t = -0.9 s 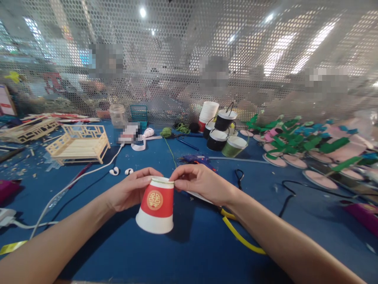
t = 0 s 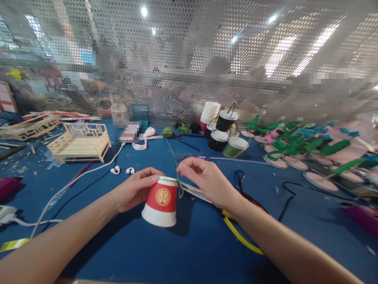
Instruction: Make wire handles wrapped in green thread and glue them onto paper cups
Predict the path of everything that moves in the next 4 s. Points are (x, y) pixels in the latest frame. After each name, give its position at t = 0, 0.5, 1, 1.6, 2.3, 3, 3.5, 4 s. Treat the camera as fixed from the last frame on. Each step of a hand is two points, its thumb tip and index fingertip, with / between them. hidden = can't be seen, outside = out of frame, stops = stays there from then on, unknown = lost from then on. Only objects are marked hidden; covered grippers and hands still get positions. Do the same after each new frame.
red and white paper cup: (161, 202) (159, 203) (162, 189) (163, 188) (159, 190) (158, 189) (159, 191) (159, 192)
blue hot glue gun: (200, 159) (200, 159) (200, 159) (204, 161) (207, 171) stops
left hand: (162, 177)/(163, 177) (165, 182)/(164, 179) (169, 193)/(165, 175) (167, 192)/(167, 175) (166, 191)/(166, 178) (163, 190)/(164, 177) (162, 194)/(165, 180) (163, 195)/(166, 180)
right hand: (180, 165)/(179, 175) (166, 203)/(162, 171) (195, 155)/(198, 156) (206, 167)/(206, 168) (203, 185)/(214, 193) (205, 184)/(224, 194) (205, 181)/(225, 194) (203, 181)/(224, 195)

